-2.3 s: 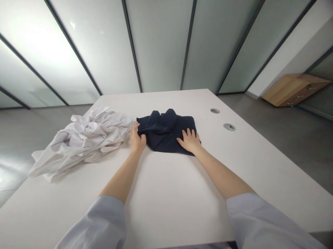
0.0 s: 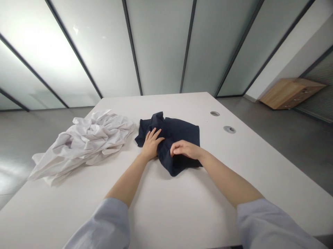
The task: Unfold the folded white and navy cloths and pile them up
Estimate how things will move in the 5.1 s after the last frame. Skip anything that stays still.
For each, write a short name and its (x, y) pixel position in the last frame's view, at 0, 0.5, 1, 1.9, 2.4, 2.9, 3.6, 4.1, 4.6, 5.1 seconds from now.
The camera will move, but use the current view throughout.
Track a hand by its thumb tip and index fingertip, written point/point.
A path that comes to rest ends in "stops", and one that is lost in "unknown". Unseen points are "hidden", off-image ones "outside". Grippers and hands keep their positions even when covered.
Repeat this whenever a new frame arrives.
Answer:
navy cloth: (171, 140) (169, 142) (179, 139) (177, 147) (169, 125) (90, 128) (86, 133) stops
left hand: (160, 146)/(164, 138) (157, 145)/(158, 144) (151, 140)/(154, 135) (171, 152)/(177, 139) (158, 132)/(158, 127) (98, 130)/(89, 124) (152, 136)/(152, 127) (156, 141)/(154, 133) (159, 142)/(153, 133) (161, 144)/(153, 134)
right hand: (173, 151)/(171, 154) (175, 142)/(174, 136) (198, 126)/(205, 125) (191, 133)/(187, 134) (204, 130)/(202, 132) (199, 132)/(198, 134) (188, 132)/(186, 132) (181, 138)/(179, 133) (174, 142)/(178, 133) (173, 143)/(178, 133)

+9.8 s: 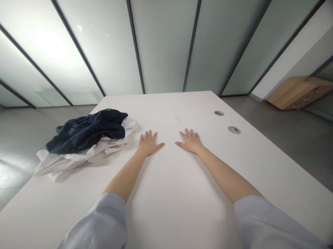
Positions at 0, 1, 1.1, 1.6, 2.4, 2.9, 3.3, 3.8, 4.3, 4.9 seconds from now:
navy cloth: (88, 131) (88, 131) (88, 131) (88, 131) (88, 131) (88, 131) (88, 131) (88, 131) (88, 131) (91, 125)

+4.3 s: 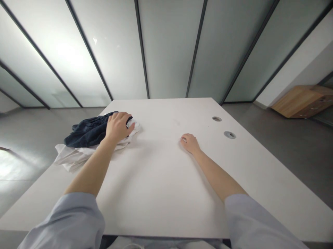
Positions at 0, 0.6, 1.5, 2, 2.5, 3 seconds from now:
navy cloth: (96, 130) (102, 125) (172, 133) (174, 132) (172, 132) (172, 130)
left hand: (134, 124)/(131, 116) (114, 119)/(113, 118) (169, 147)/(167, 140) (161, 140)/(160, 138) (154, 139)/(154, 134) (162, 141)/(159, 137)
right hand: (182, 140)/(180, 139) (182, 140)/(181, 139) (186, 135)/(184, 133) (182, 137)/(188, 134) (174, 142)/(175, 147) (179, 138)/(183, 134)

